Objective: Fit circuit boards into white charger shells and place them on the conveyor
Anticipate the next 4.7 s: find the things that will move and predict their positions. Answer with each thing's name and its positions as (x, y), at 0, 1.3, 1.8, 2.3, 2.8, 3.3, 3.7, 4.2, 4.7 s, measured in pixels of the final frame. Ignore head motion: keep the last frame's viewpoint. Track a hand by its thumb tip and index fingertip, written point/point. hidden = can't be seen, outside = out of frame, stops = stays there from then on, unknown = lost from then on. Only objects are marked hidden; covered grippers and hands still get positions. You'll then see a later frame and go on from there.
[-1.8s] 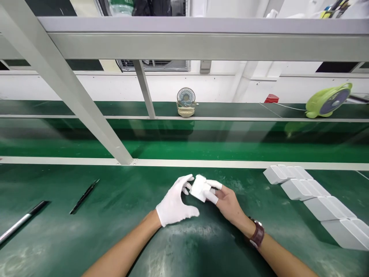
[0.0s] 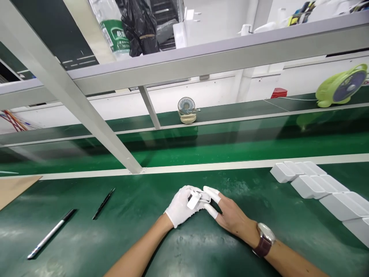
white charger shell with plug insert: (197, 199) (96, 151) stops
left hand: (205, 205)/(202, 198) (208, 191)/(208, 189) (208, 192)/(209, 190) (204, 186)/(205, 186) (199, 174)/(202, 175) (199, 173)/(203, 175) (198, 174)/(203, 176) (197, 172)/(201, 174) (186, 161)/(195, 168)
right hand: (210, 206)/(202, 192) (210, 212)/(202, 202) (208, 208)/(202, 199) (205, 202)/(201, 198) (204, 186)/(203, 188) (209, 187)/(206, 187) (208, 190)/(206, 191) (202, 187)/(203, 190) (202, 181)/(201, 180)

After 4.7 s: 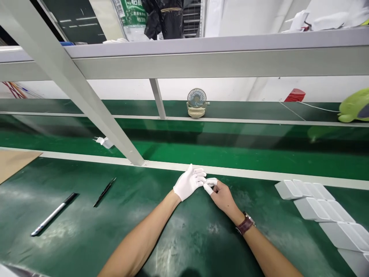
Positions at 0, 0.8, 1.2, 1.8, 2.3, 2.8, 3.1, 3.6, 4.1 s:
left hand: (191, 162)/(200, 171) (188, 163)/(207, 171) (188, 164)/(208, 171) (188, 163)/(207, 166) (191, 166)/(211, 170) (190, 165)/(210, 169) (193, 170)/(212, 175) (193, 176)/(196, 186) (202, 191)/(199, 196)
right hand: (206, 185)/(204, 183) (206, 185)/(205, 181) (206, 186)/(205, 183) (206, 187)/(205, 181) (203, 189)/(206, 189) (207, 185)/(206, 187) (208, 190)/(208, 190) (213, 187)/(212, 192) (213, 188)/(216, 201)

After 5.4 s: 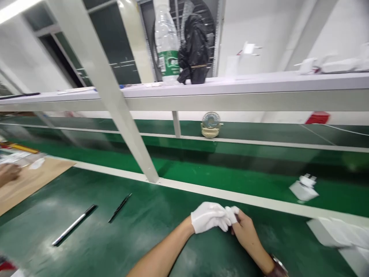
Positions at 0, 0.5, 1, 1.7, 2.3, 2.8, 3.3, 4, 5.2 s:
white charger shell with plug insert: (304, 189) (304, 189) (323, 192) outside stops
empty white charger shell: (321, 232) (321, 232) (321, 232) (321, 232) (283, 211) (258, 198) (221, 215) (216, 212) (216, 215)
left hand: (226, 213)/(227, 218) (230, 210)/(232, 214) (229, 209)/(232, 212) (241, 199)/(241, 199) unknown
right hand: (226, 211)/(228, 221) (231, 202)/(232, 205) unknown

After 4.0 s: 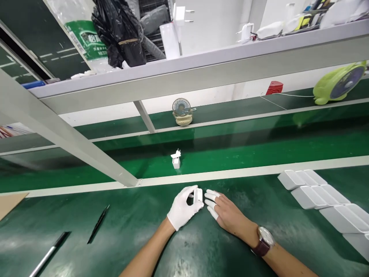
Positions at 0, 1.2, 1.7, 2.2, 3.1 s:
left hand: (200, 203)/(197, 186) (204, 210)/(200, 190) (201, 209)/(200, 189) (204, 215)/(200, 189) (203, 207)/(194, 185)
right hand: (212, 207)/(203, 204) (212, 206)/(203, 201) (212, 208)/(204, 203) (216, 216)/(207, 205) (215, 214)/(207, 206)

